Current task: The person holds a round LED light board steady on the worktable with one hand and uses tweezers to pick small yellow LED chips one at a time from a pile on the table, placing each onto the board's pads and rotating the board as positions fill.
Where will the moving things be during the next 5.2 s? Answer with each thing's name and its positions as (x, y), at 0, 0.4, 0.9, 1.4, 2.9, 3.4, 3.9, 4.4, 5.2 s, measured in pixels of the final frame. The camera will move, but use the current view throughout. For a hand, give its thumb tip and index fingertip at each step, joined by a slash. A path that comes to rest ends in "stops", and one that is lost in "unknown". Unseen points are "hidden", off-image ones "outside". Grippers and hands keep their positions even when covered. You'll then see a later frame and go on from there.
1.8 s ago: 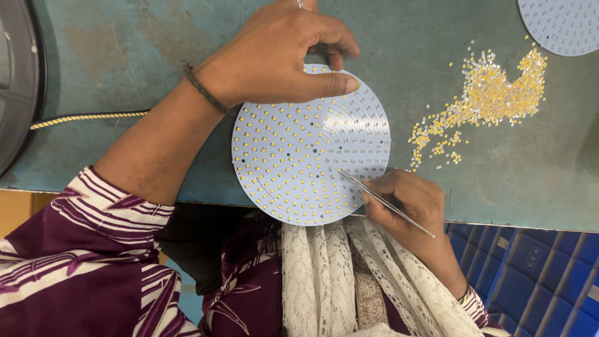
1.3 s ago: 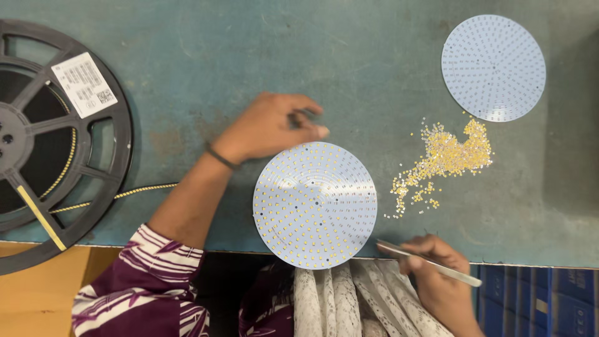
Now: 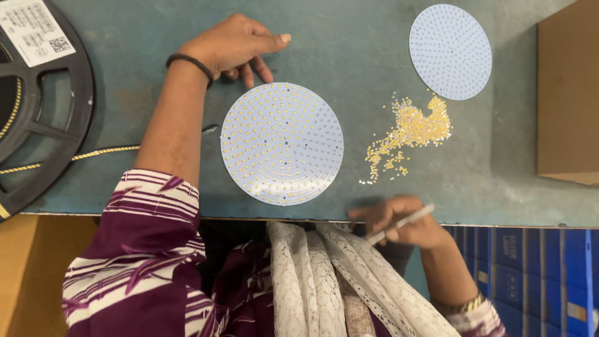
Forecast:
round LED board with yellow chips: (282, 143) (282, 143) (282, 143) (289, 157) (280, 164) (284, 164) (289, 161) (287, 163) (281, 164)
metal tweezers: (401, 224) (464, 157) (447, 213) (410, 226) (374, 233) (377, 234) (406, 217) (404, 217) (337, 235)
left hand: (288, 42)/(278, 55) (273, 70)/(274, 71) (282, 73)/(280, 69) (294, 105)/(292, 89) (323, 109)/(314, 94) (317, 112)/(311, 94) (304, 117)/(300, 100) (306, 115)/(301, 98) (314, 112)/(309, 95)
right hand: (389, 232)/(386, 227) (454, 150)/(446, 148) (438, 208)/(429, 200) (392, 210)/(398, 209) (350, 222)/(360, 219) (356, 222)/(366, 218) (389, 203)/(396, 200) (382, 204)/(389, 200) (318, 223)/(328, 219)

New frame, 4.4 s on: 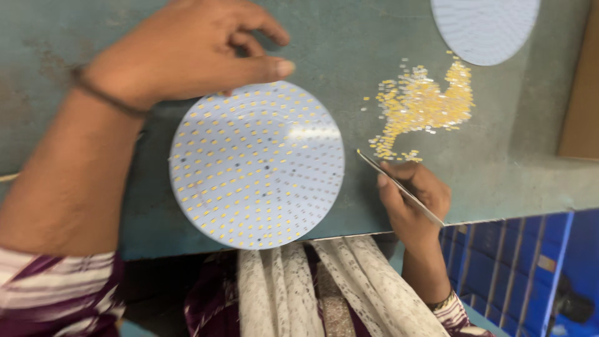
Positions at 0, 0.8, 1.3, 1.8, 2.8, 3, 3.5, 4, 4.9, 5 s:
metal tweezers: (402, 188) (327, 216) (407, 190) (391, 196) (355, 211) (354, 211) (399, 189) (398, 191) (337, 214) (370, 208)
left hand: (284, 73)/(278, 44) (296, 68)/(289, 40) (275, 77)/(270, 48) (269, 79)/(265, 49) (284, 68)/(277, 37) (286, 68)/(278, 38) (274, 72)/(270, 42) (273, 75)/(268, 44) (288, 67)/(282, 37) (283, 70)/(279, 42)
right hand: (378, 174)/(386, 169) (306, 203)/(316, 198) (389, 168)/(395, 169) (372, 179)/(383, 176) (329, 203)/(339, 198) (329, 203)/(339, 197) (379, 175)/(387, 171) (378, 176)/(386, 171) (319, 202)/(328, 197) (344, 192)/(352, 185)

